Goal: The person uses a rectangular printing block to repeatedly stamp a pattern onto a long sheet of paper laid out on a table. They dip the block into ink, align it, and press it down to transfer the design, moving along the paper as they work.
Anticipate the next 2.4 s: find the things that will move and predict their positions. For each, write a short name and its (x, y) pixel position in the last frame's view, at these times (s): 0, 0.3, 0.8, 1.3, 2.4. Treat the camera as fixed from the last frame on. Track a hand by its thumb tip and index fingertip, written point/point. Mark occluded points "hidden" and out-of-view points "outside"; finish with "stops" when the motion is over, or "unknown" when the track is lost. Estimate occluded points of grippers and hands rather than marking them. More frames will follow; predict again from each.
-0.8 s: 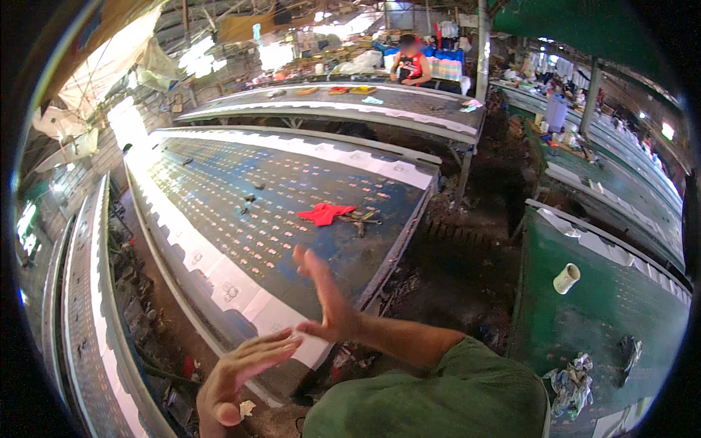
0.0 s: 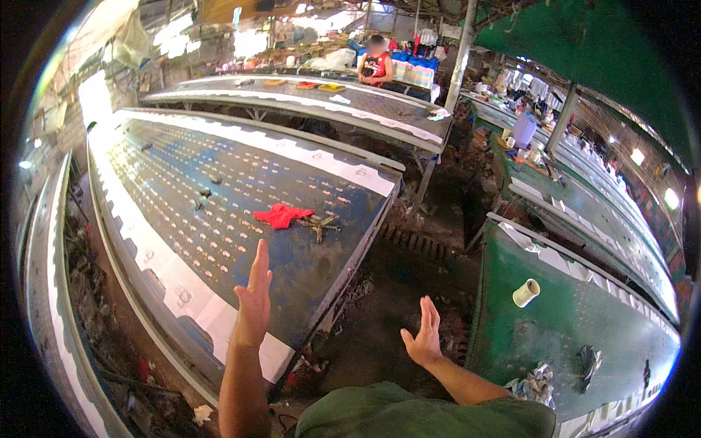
left hand: (230, 288)/(261, 243) (214, 354)/(273, 306) outside unknown
right hand: (404, 331)/(423, 299) (359, 293)/(368, 259) (225, 431)/(205, 428) outside unknown

